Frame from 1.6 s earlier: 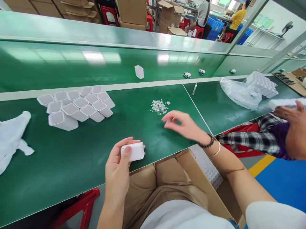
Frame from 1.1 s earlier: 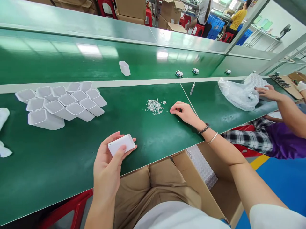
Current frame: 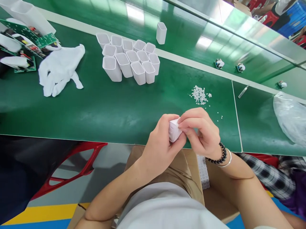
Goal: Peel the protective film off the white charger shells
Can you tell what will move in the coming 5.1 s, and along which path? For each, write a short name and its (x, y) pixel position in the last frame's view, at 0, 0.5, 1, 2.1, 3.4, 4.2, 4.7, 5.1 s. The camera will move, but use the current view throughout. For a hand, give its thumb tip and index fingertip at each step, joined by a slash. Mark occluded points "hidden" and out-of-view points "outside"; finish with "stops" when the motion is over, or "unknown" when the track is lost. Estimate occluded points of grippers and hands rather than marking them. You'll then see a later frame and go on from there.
white charger shell: (175, 130) (185, 134) (184, 132) (184, 143) (197, 160) (191, 157) (180, 152) (179, 148)
left hand: (182, 132)/(179, 122) (193, 136)/(189, 125) (193, 133)/(188, 126) (191, 146)/(188, 143) (192, 170)/(209, 155) (185, 164)/(199, 151) (174, 160)/(186, 147) (175, 155)/(184, 144)
right hand: (186, 127)/(180, 131) (194, 130)/(189, 137) (194, 129)/(192, 132) (187, 141)/(189, 142) (198, 166)/(203, 174) (191, 162)/(194, 166) (182, 157)/(183, 161) (178, 153)/(182, 160)

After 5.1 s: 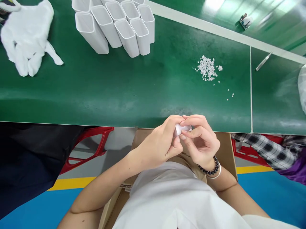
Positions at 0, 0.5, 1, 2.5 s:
white charger shell: (182, 130) (178, 131) (169, 148) (175, 137)
left hand: (178, 138)/(188, 126) (176, 139)/(187, 121) (172, 147)/(169, 138) (177, 141)/(167, 133)
right hand: (181, 136)/(185, 142) (180, 134)/(181, 140) (170, 150)/(175, 139) (171, 143)/(178, 135)

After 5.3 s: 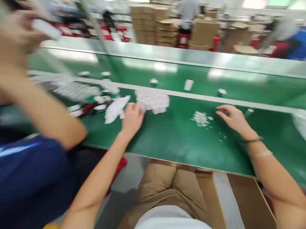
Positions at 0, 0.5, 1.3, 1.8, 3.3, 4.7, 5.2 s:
white charger shell: (188, 85) (188, 85) (188, 85) (188, 85) (188, 85) (188, 85) (165, 67)
white charger shell: hidden (159, 126) (184, 132) (168, 133) (180, 133) (184, 134) (192, 140)
left hand: (146, 111)/(145, 109) (160, 131)/(151, 128) (182, 133)/(181, 126) (168, 140)/(167, 129) (182, 141)/(181, 129) (188, 143)/(181, 137) (137, 57)/(134, 55)
right hand: (218, 109)/(217, 108) (215, 125)/(215, 125) (206, 124)/(207, 127) (189, 135)/(189, 136) (191, 130)/(190, 134) (189, 121)/(189, 128) (188, 121)/(189, 128)

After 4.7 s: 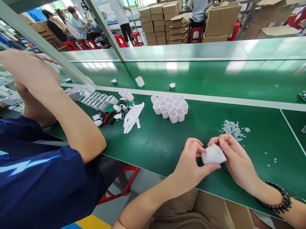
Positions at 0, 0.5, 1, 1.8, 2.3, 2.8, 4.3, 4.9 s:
white charger shell: (140, 81) (146, 64) (152, 49) (221, 19) (207, 38) (164, 82) (155, 86) (155, 86)
white charger shell: (214, 155) (224, 163) (223, 159) (224, 162) (224, 162) (223, 161) (197, 145) (199, 148)
left hand: (221, 169)/(209, 158) (149, 60)/(146, 58) (159, 54)/(159, 41) (217, 46)/outside (202, 47)/outside (167, 81)/(165, 78) (197, 148)/(192, 136) (196, 143)/(203, 141)
right hand: (219, 138)/(219, 145) (216, 136)/(217, 143) (214, 135)/(213, 142) (214, 137)/(215, 142) (213, 136)/(214, 141) (213, 136)/(214, 142) (209, 137)/(209, 142) (209, 138)/(209, 143)

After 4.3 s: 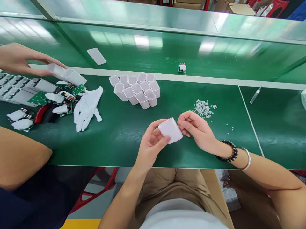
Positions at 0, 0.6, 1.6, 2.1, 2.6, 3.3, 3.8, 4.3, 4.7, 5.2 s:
white charger shell: (170, 130) (173, 134) (167, 134) (167, 134) (171, 137) (174, 140) (174, 139) (175, 140) (174, 142) (170, 135)
left hand: (170, 134)/(166, 121) (169, 130)/(176, 126) (172, 126)/(168, 126) (174, 126)/(169, 127) (179, 133)/(172, 133) (183, 135)/(176, 135) (183, 133)/(176, 135) (184, 134)/(176, 137) (183, 137)/(175, 138) (181, 138)/(171, 132)
right hand: (181, 121)/(181, 126) (181, 122)/(182, 126) (180, 130)/(177, 136) (180, 131)/(176, 137) (183, 136)/(184, 140) (185, 139)/(187, 144) (185, 139)/(189, 143) (187, 141)/(189, 144) (185, 144)/(189, 146) (181, 134)/(184, 136)

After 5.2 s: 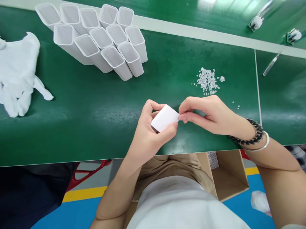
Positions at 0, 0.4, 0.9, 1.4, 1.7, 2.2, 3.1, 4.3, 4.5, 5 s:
left hand: (181, 123)/(165, 114) (180, 125)/(166, 115) (180, 127)/(167, 115) (179, 128)/(168, 114) (179, 126)/(160, 109) (181, 128)/(161, 108) (178, 130)/(167, 110) (176, 125)/(159, 118) stops
right hand: (180, 117)/(184, 120) (182, 118)/(185, 122) (184, 120)/(184, 124) (182, 122)/(185, 124) (182, 115)/(181, 120) (184, 115)/(181, 120) (182, 120)/(185, 119) (178, 122)/(177, 126) stops

